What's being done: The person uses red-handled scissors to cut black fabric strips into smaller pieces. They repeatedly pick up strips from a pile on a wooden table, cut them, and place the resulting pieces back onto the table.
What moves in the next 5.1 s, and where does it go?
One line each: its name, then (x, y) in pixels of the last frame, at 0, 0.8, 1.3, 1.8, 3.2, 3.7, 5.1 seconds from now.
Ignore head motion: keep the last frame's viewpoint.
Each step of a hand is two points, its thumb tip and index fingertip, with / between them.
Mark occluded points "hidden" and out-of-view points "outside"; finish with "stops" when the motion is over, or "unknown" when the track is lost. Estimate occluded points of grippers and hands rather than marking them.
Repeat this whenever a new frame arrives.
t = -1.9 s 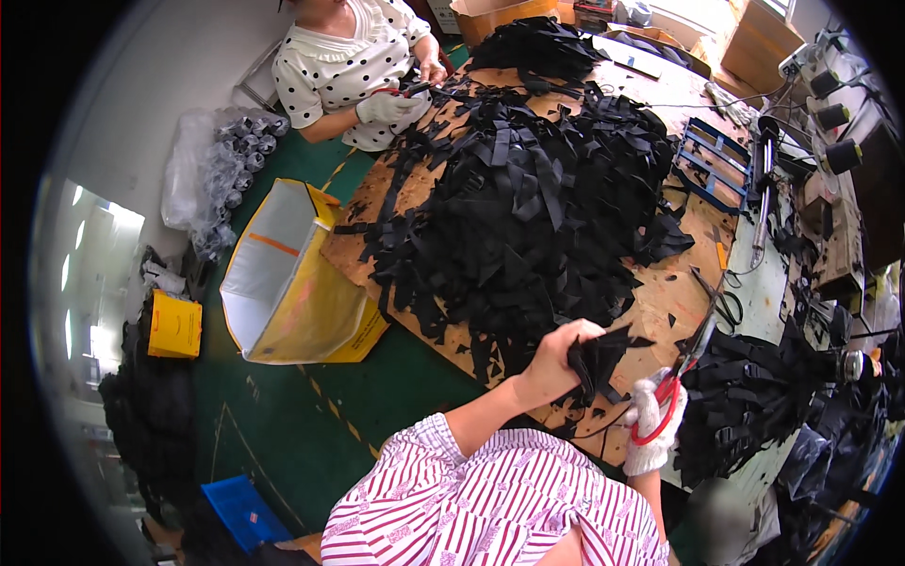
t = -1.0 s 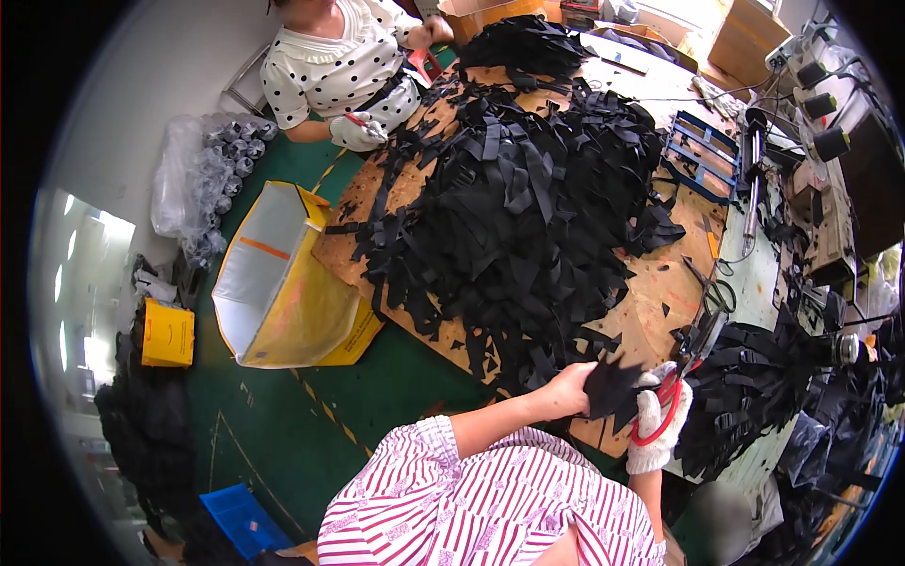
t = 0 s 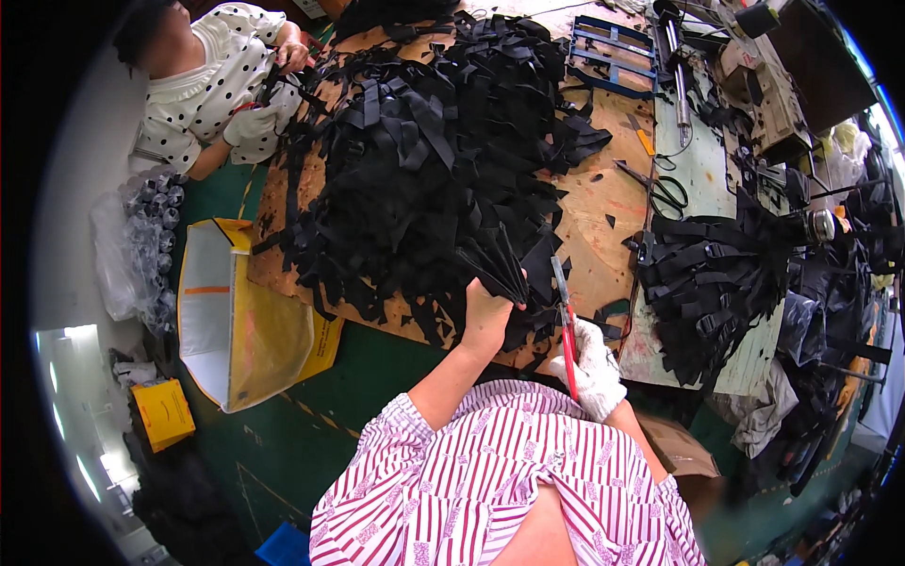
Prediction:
red-handled scissors: (567, 320) (569, 320) (562, 316) (566, 322) (572, 321) (604, 299) (613, 297)
bundle of black straps with triangular ends: (501, 266) (530, 295) (518, 295) (520, 294) (531, 306) (549, 323) (460, 233)
left hand: (525, 273)/(523, 287) (532, 298)/(532, 298) (531, 298)/(526, 308) (531, 293)/(527, 314) (532, 312)/(531, 311) (559, 338)/(555, 327) (441, 222)/(458, 207)
right hand: (555, 362)/(573, 325) (557, 353)/(567, 323) (553, 360)/(561, 333) (572, 361)/(560, 333) (562, 357)/(562, 343) (575, 332)/(594, 307) (592, 323)/(600, 314)

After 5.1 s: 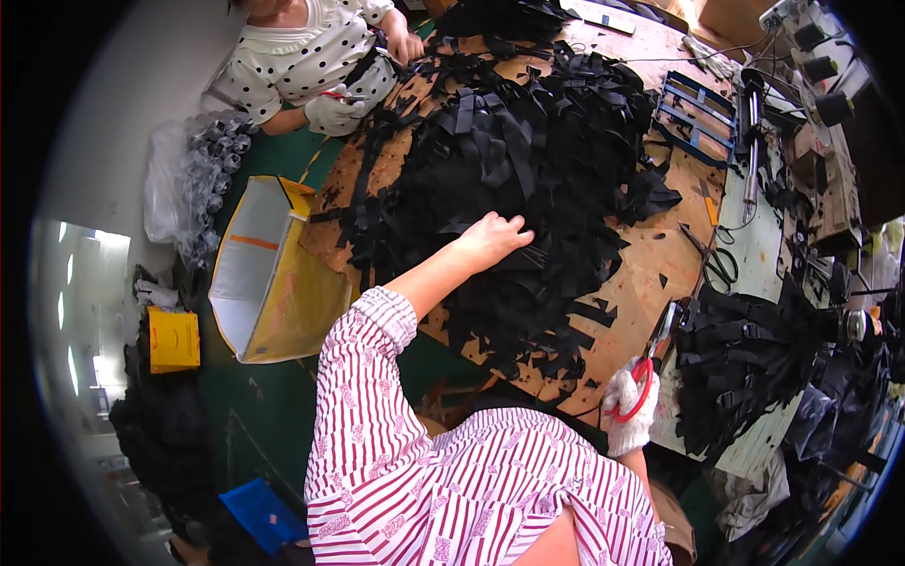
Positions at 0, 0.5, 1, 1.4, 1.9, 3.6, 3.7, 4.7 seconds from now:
red-handled scissors: (649, 354) (644, 357) (621, 364) (598, 367) (597, 367) (627, 361) (632, 359) (661, 374)
bundle of black straps with triangular ends: (520, 258) (539, 264) (545, 282) (555, 296) (563, 311) (574, 346) (571, 341) (427, 253)
left hand: (506, 242)/(525, 233) (508, 264)/(520, 251) (564, 294)/(560, 298) (571, 304)/(570, 315) (578, 325)/(574, 332) (576, 352)/(575, 341) (576, 351)/(576, 339) (429, 235)/(436, 237)
right hand: (623, 373)/(633, 367) (615, 377)/(625, 370) (591, 394)/(615, 372) (581, 402)/(600, 373) (579, 403)/(592, 382) (608, 381)/(611, 368) (618, 377)/(621, 366) (644, 383)/(641, 376)

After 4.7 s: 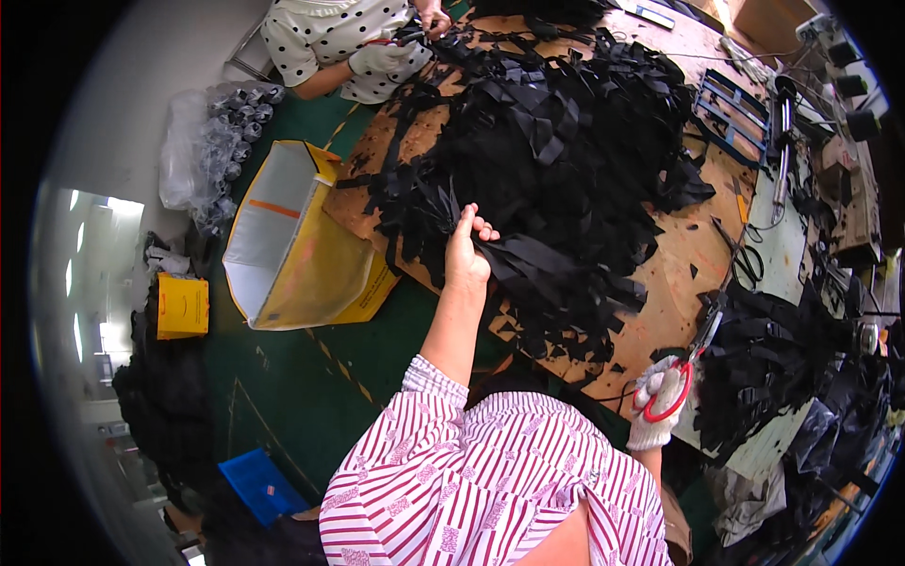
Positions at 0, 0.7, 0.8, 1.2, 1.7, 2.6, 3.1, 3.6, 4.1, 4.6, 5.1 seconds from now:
red-handled scissors: (689, 362) (679, 359) (680, 359) (669, 356) (657, 360) (632, 357) (631, 356) (633, 354) (633, 351) (658, 352) (671, 339)
bundle of black straps with triangular ends: (464, 221) (474, 156) (478, 152) (480, 153) (476, 194) (594, 270) (607, 284) (596, 285) (595, 300) (593, 310) (628, 356)
left hand: (467, 203)/(473, 206) (496, 154)/(479, 163) (505, 152)/(479, 157) (499, 161)/(464, 165) (484, 178)/(483, 171) (604, 290)/(608, 266) (611, 310)/(615, 282) (596, 310)/(603, 283) (586, 323)/(591, 283) (585, 330)/(592, 295) (633, 368)/(648, 341)
right hand: (671, 369)/(668, 362) (659, 366)/(662, 358) (660, 365)/(662, 359) (651, 365)/(654, 357) (630, 379)/(645, 367) (611, 396)/(630, 369) (613, 389)/(623, 369) (614, 381)/(622, 365) (624, 372)/(620, 361) (646, 365)/(639, 359) (637, 365)/(664, 348)

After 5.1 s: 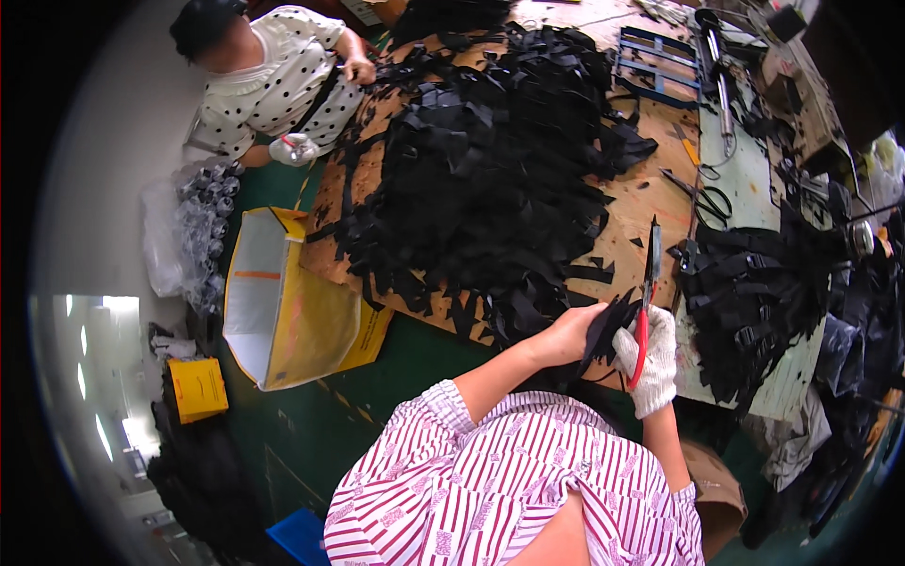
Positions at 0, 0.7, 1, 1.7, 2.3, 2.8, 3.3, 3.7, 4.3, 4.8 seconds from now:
red-handled scissors: (645, 303) (672, 313) (666, 309) (591, 314) (591, 316) (596, 313) (599, 316) (598, 318) (597, 321) (626, 310)
bundle of black straps with triangular ends: (605, 331) (417, 202) (428, 190) (490, 238) (530, 265) (548, 271) (558, 284) (553, 282) (551, 288) (559, 298)
left hand: (614, 342)/(622, 311) (424, 197)/(434, 198) (435, 179)/(442, 182) (521, 239)/(517, 243) (544, 280)/(547, 262) (553, 281)/(553, 274) (557, 293)/(557, 268) (557, 295)/(555, 271) (551, 307)/(547, 267) (537, 289)/(551, 277)
right hand: (616, 338)/(641, 313) (642, 335)/(659, 321) (636, 330)/(654, 315) (575, 362)/(591, 330) (570, 356)/(587, 328) (578, 349)/(589, 326) (585, 348)/(592, 331) (585, 350)/(589, 336) (576, 353)/(587, 335) (608, 338)/(610, 321)

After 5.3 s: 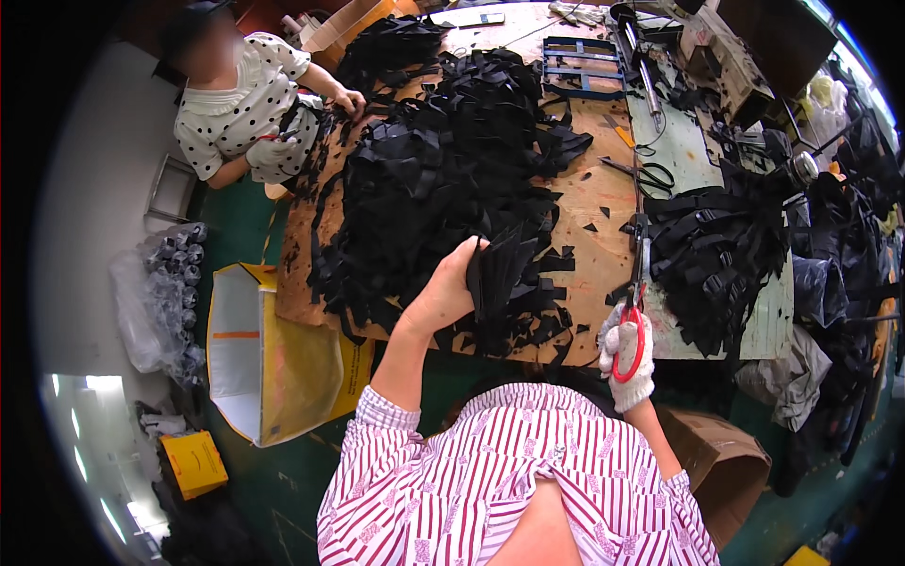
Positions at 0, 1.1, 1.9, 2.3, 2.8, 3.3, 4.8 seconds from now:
red-handled scissors: (633, 306) (724, 368) (744, 375) (743, 375) (737, 368) (663, 377) (553, 429)
bundle of black straps with triangular ends: (501, 275) (485, 48) (753, 180) (747, 190) (741, 216) stops
left hand: (502, 281)/(499, 261) (571, 72)/(572, 86) (760, 192)/(749, 173) (751, 216)/(739, 182) (737, 231)/(735, 229) (538, 328)/(590, 362) (455, 378)/(458, 373)
right hand: (621, 324)/(622, 313) (698, 372)/(707, 367) (730, 376)/(732, 376) (727, 377)/(730, 373) (717, 369)/(731, 359) (639, 373)/(648, 373) (537, 435)/(542, 422)

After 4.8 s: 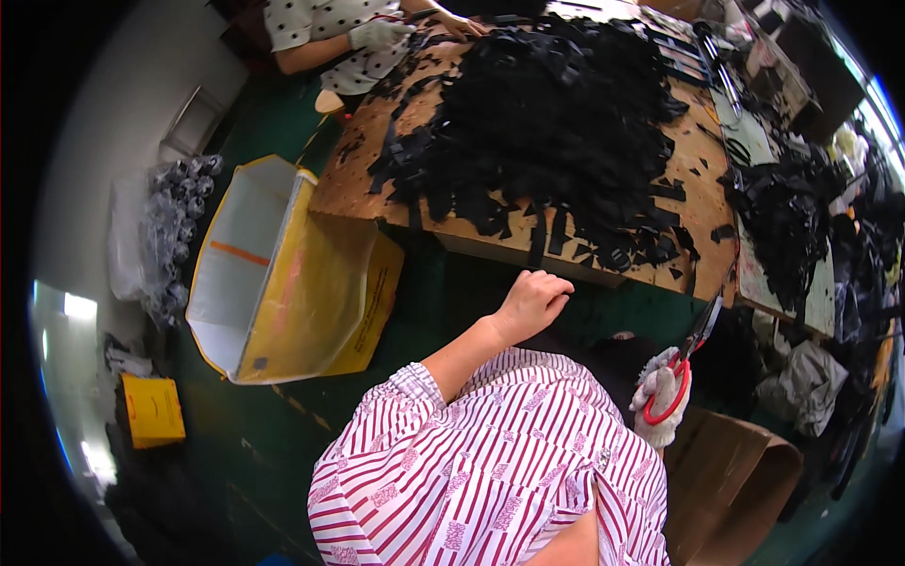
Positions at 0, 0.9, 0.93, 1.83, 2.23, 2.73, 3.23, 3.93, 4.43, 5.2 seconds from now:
red-handled scissors: (684, 358) (639, 310) (638, 306) (621, 300) (607, 285) (601, 287) (601, 292) (614, 306) (619, 310) (633, 297)
single black strap with triangular end: hidden (482, 167) (481, 163) (603, 233) (582, 258) (576, 262) (581, 278) (601, 277) (602, 275) (592, 281)
left hand: (563, 297)/(568, 291) (465, 189)/(474, 185) (468, 185)/(475, 179) (592, 234)/(593, 239) (587, 239)/(590, 245) (578, 237)/(577, 244) (581, 245)/(584, 248) (593, 268)/(593, 272) (593, 275)/(591, 278) (575, 274)/(575, 275)
right hand: (669, 366)/(667, 356) (617, 328)/(628, 327) (617, 326)/(628, 325) (606, 338)/(629, 306) (595, 323)/(619, 296) (587, 316)/(603, 303) (584, 330)/(605, 299) (602, 340)/(613, 319) (599, 346)/(611, 326) (618, 325)/(619, 313)

